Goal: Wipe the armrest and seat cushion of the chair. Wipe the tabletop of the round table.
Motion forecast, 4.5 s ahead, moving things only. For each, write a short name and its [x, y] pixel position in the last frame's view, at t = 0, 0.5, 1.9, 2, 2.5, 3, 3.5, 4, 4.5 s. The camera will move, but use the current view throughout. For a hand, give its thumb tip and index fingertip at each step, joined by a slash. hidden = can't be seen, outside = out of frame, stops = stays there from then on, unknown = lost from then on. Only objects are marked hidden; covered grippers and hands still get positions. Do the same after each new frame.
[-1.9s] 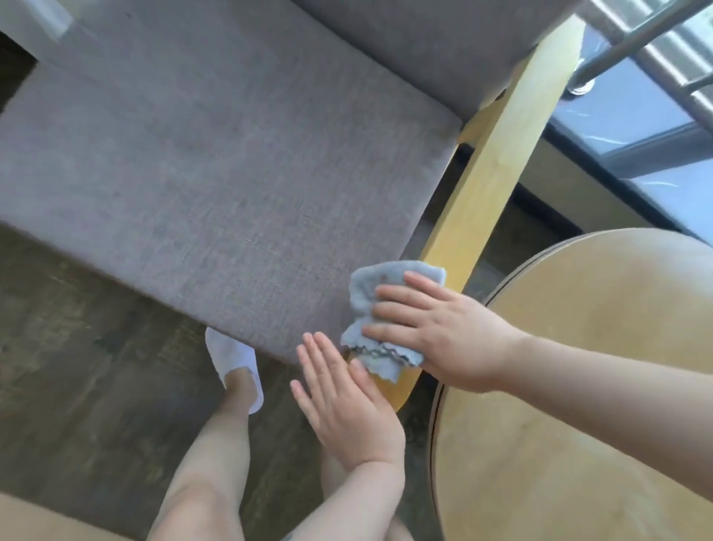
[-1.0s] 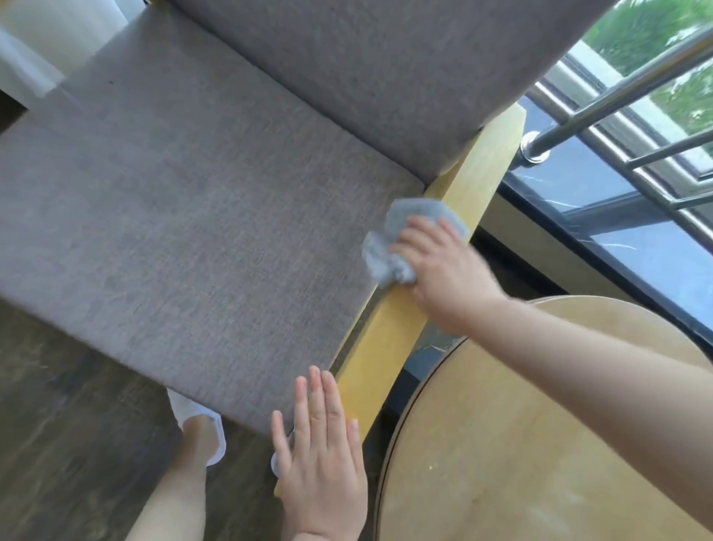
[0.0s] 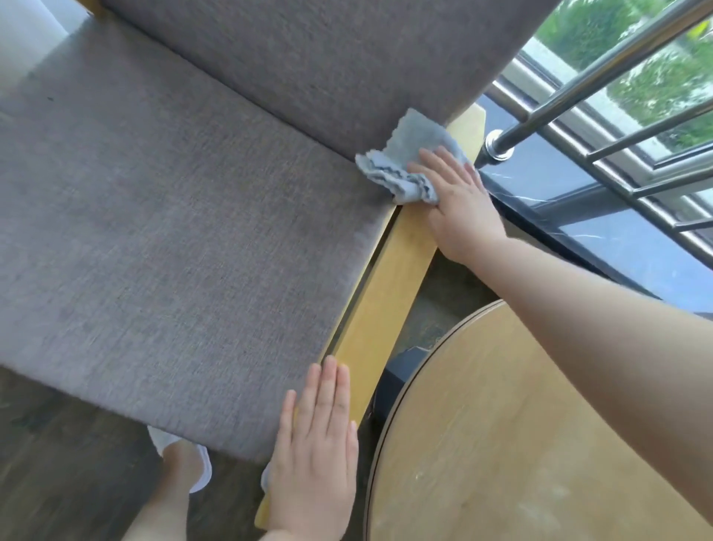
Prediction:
light blue-gray cleaning cloth: [412, 159] [368, 256] [326, 404] [333, 395] outside outside outside outside outside
left hand: [349, 416]/[336, 364] [365, 390]/[372, 344] [269, 485]/[295, 449] [265, 479]/[293, 444] outside/[376, 518] outside outside outside outside
right hand: [429, 196]/[411, 160] [380, 299]/[360, 252] [335, 475]/[332, 411] [330, 475]/[342, 405] outside outside outside outside outside

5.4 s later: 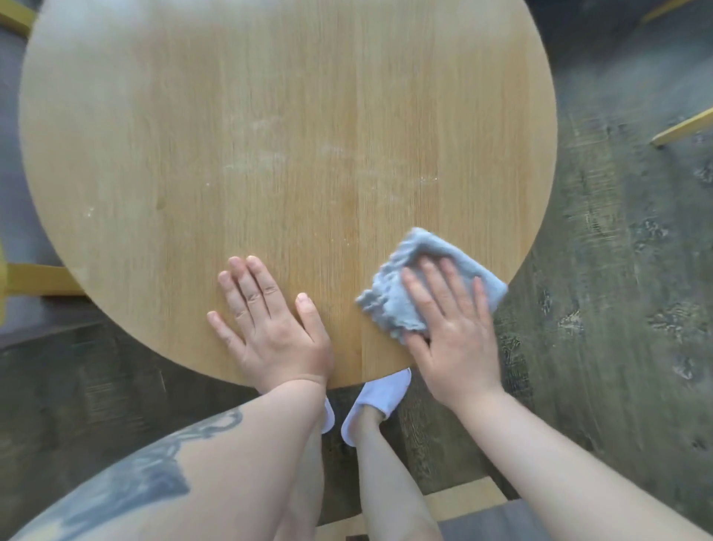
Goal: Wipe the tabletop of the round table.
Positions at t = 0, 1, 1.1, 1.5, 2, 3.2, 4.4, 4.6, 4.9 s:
light blue-gray cleaning cloth: [430, 288] [453, 281] [405, 292] [377, 301] [453, 242] [420, 235] [430, 182] [381, 239] [409, 251]
left hand: [294, 297]/[244, 265] [302, 301]/[252, 267] [296, 298]/[246, 264] [291, 296]/[239, 263] [292, 294]/[243, 262] [352, 276]/[344, 233] [348, 278]/[335, 232] [358, 282]/[330, 229] [364, 277]/[341, 225]
right hand: [399, 323]/[406, 270] [423, 310]/[439, 256] [380, 331]/[381, 274] [369, 343]/[348, 290] [438, 288]/[426, 233] [426, 273]/[393, 226] [412, 219]/[409, 163] [369, 287]/[339, 240] [395, 297]/[375, 245]

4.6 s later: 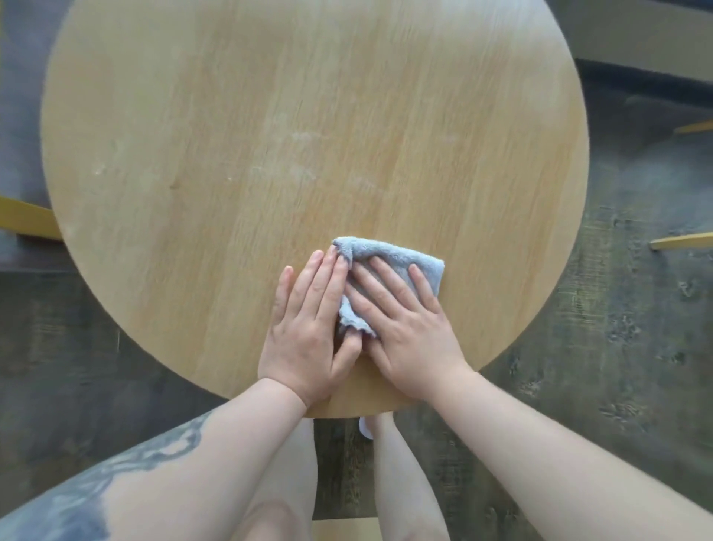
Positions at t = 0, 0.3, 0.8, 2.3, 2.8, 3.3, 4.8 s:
light blue-gray cleaning cloth: [385, 283] [409, 302] [516, 252] [452, 272] [473, 234] [527, 196] [485, 103]
left hand: [351, 320]/[339, 259] [357, 315]/[350, 258] [359, 309]/[346, 256] [380, 316]/[340, 282] [378, 313]/[336, 278] [376, 313]/[335, 281] [420, 246]/[407, 207]
right hand: [359, 325]/[344, 273] [382, 342]/[378, 287] [487, 280]/[497, 229] [430, 319]/[419, 260] [466, 274]/[446, 224] [488, 225]/[511, 175] [490, 143]/[457, 98]

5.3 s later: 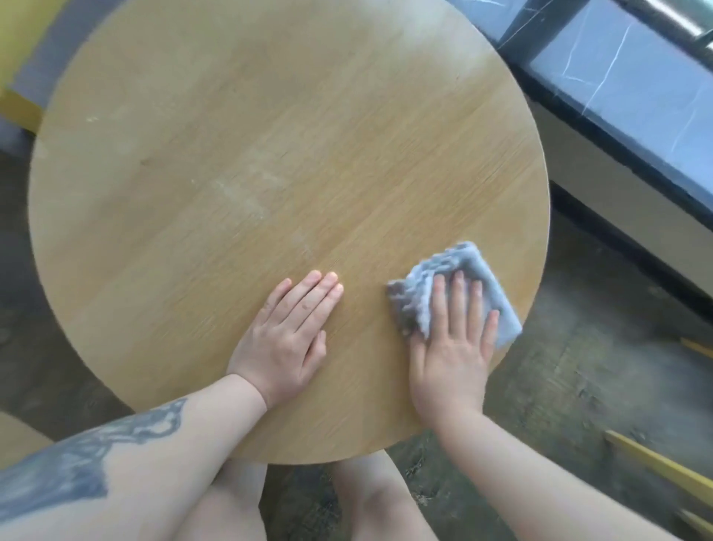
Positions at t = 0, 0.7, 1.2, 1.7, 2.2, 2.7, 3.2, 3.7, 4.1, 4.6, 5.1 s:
light blue-gray cleaning cloth: [455, 299] [376, 301] [315, 258] [414, 330] [405, 288] [510, 176] [416, 110] [456, 132] [401, 216] [230, 313] [227, 254]
left hand: [318, 325]/[333, 284] [250, 312]/[265, 269] [231, 295]/[246, 249] [260, 313]/[279, 266] [375, 274]/[386, 227] [364, 272]/[361, 215] [365, 272]/[362, 222] [369, 270]/[368, 221] [282, 301]/[290, 254] [219, 335]/[208, 276] [110, 309]/[83, 280]
right hand: [415, 326]/[439, 273] [331, 320]/[365, 273] [297, 294]/[298, 237] [376, 329]/[425, 306] [375, 322]/[369, 269] [474, 195]/[509, 155] [389, 146]/[400, 92] [431, 174]/[445, 118] [377, 255]/[401, 200] [229, 367]/[195, 324] [224, 304]/[209, 243]

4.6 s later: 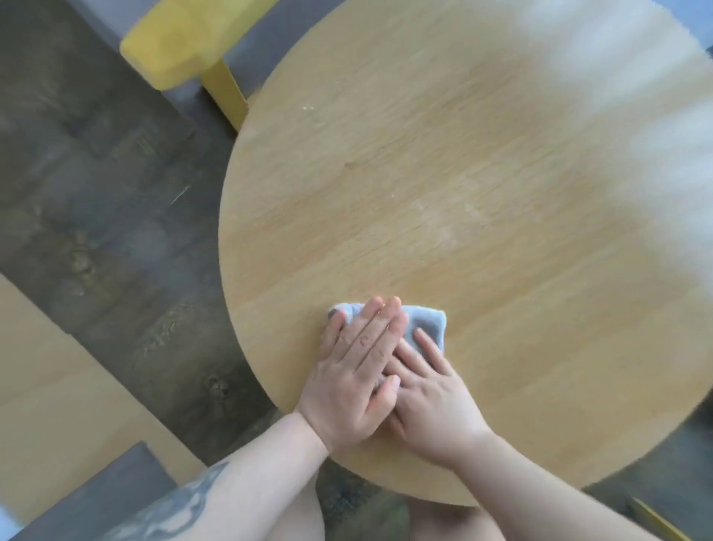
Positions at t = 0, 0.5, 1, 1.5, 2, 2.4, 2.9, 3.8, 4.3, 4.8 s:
light blue-gray cleaning cloth: [390, 337] [407, 280] [316, 287] [503, 309] [406, 274] [414, 241] [458, 242] [373, 207] [431, 130] [280, 172]
left hand: [388, 362]/[399, 304] [281, 307]/[253, 268] [274, 311]/[247, 270] [265, 308]/[244, 266] [295, 298]/[254, 262] [301, 291]/[260, 259] [310, 269]/[300, 222] [311, 269]/[296, 215] [267, 221]/[239, 171] [261, 222]/[221, 181]
right hand: [380, 391]/[358, 341] [388, 327]/[390, 263] [324, 334]/[278, 290] [452, 323]/[499, 285] [397, 319]/[383, 260] [408, 280]/[392, 225] [416, 284]/[444, 228] [362, 250]/[336, 190] [382, 160]/[407, 92] [279, 233]/[236, 187]

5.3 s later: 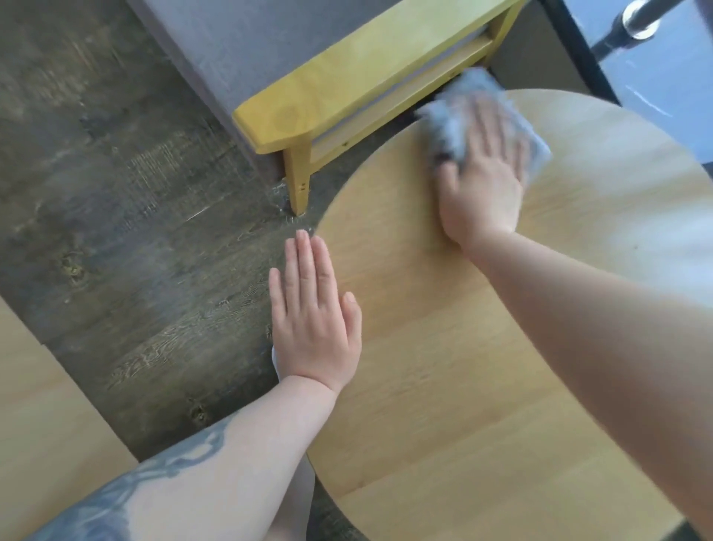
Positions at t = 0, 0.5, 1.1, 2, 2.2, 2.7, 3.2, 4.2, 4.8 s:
light blue-gray cleaning cloth: [482, 132] [416, 221] [457, 329] [451, 494] [516, 528] [462, 478] [570, 537] [499, 440] [530, 481]
left hand: [339, 291]/[310, 241] [343, 290]/[327, 243] [339, 289]/[323, 239] [431, 417]/[443, 363] [430, 415]/[444, 364] [433, 417]/[443, 360] [432, 415]/[447, 364] [429, 415]/[439, 362] [490, 430]/[518, 386]
right hand: [451, 155]/[474, 97] [383, 254]/[402, 187] [400, 336]/[446, 297] [416, 511]/[443, 466] [463, 514]/[520, 497] [427, 498]/[458, 456] [522, 514]/[575, 508] [451, 459]/[493, 416] [483, 474]/[534, 449]

